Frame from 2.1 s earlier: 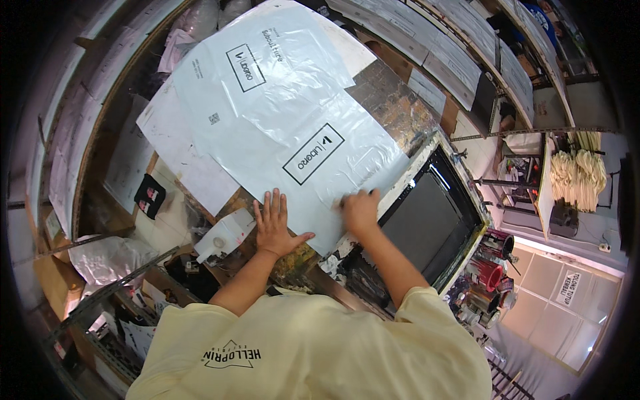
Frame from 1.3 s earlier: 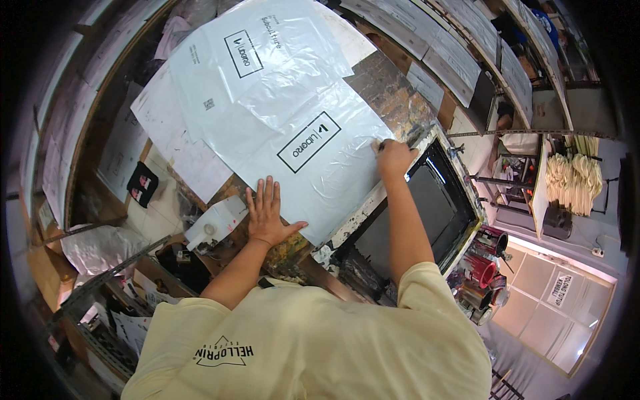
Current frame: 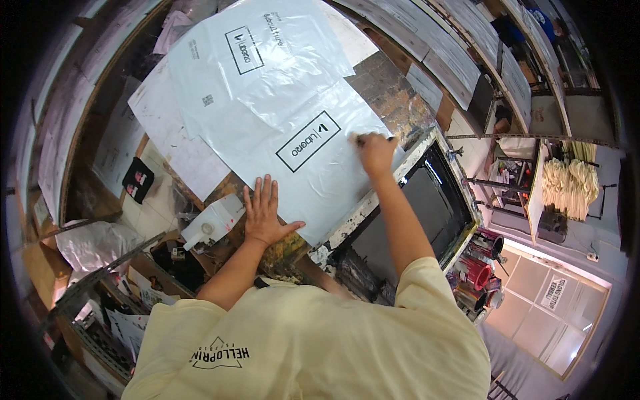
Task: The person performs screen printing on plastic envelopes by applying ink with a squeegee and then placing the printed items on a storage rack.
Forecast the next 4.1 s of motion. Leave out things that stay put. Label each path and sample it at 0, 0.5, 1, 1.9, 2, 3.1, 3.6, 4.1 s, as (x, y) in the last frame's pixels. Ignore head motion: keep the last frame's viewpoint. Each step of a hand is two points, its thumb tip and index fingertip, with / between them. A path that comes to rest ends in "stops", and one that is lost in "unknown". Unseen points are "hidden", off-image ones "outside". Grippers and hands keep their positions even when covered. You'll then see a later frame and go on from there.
small stained beige rag: (355, 139) (374, 136) (350, 157) (307, 185) (301, 195) (370, 148) (308, 209) (362, 134)
right hand: (357, 144)/(360, 148) (368, 140)/(373, 143) (357, 160)/(356, 162) (325, 178)/(323, 179) (314, 196)/(311, 197) (369, 150)/(374, 156) (316, 209)/(317, 211) (361, 134)/(368, 140)

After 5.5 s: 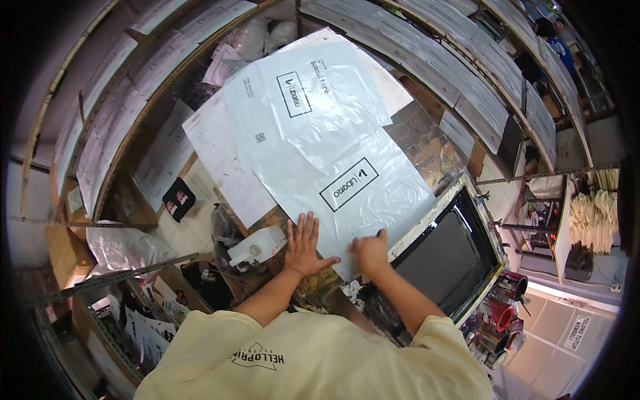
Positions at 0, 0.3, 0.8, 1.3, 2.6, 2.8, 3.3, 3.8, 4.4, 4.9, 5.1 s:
small stained beige rag: (351, 247) (408, 185) (337, 233) (367, 248) (298, 287) (302, 289) (311, 303) (312, 299) (329, 289) (358, 228) (348, 235)
left hand: (338, 260)/(314, 218) (338, 260)/(313, 217) (336, 259)/(312, 216) (339, 257)/(318, 214) (275, 291)/(288, 288) (285, 296)/(294, 292) (299, 309)/(308, 306) (301, 299)/(315, 296) (316, 293)/(320, 275) (334, 260)/(320, 227) (334, 262)/(316, 226)
right hand: (358, 246)/(360, 248) (404, 184)/(411, 190) (344, 235)/(344, 237) (372, 264)/(372, 253) (326, 295)/(325, 286) (325, 297)/(326, 288) (327, 304)/(330, 298) (319, 323)/(330, 312) (332, 293)/(332, 288) (357, 242)/(356, 234) (348, 250)/(347, 245)

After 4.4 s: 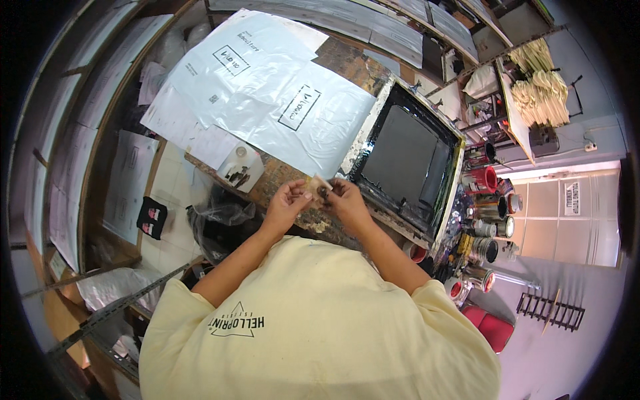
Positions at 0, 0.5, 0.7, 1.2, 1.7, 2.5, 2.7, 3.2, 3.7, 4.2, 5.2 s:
small stained beige rag: (318, 188) (322, 139) (316, 153) (355, 103) (324, 139) (336, 95) (338, 94) (331, 117) (327, 143) (316, 187) hidden
left hand: (308, 196)/(305, 182) (312, 176)/(288, 151) (313, 178)/(285, 153) (315, 180)/(285, 155) unknown
right hand: (322, 189)/(321, 187) (326, 151)/(321, 145) (321, 166)/(318, 161) (354, 106)/(354, 107) (325, 140)/(328, 142) (336, 101)/(336, 98) (340, 96)/(340, 96) (331, 119)/(332, 120) (328, 148)/(328, 148) (323, 182)/(320, 177) (286, 204)/(283, 201)

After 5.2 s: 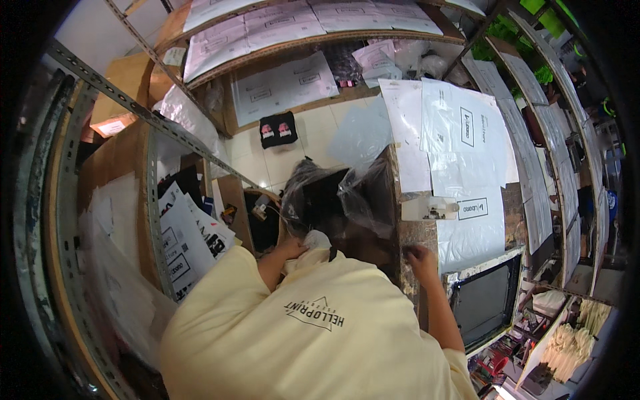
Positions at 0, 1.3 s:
left hand: (309, 247)/(300, 249) (290, 236)/(282, 239)
right hand: (408, 254)/(406, 249) (405, 282)/(408, 279)

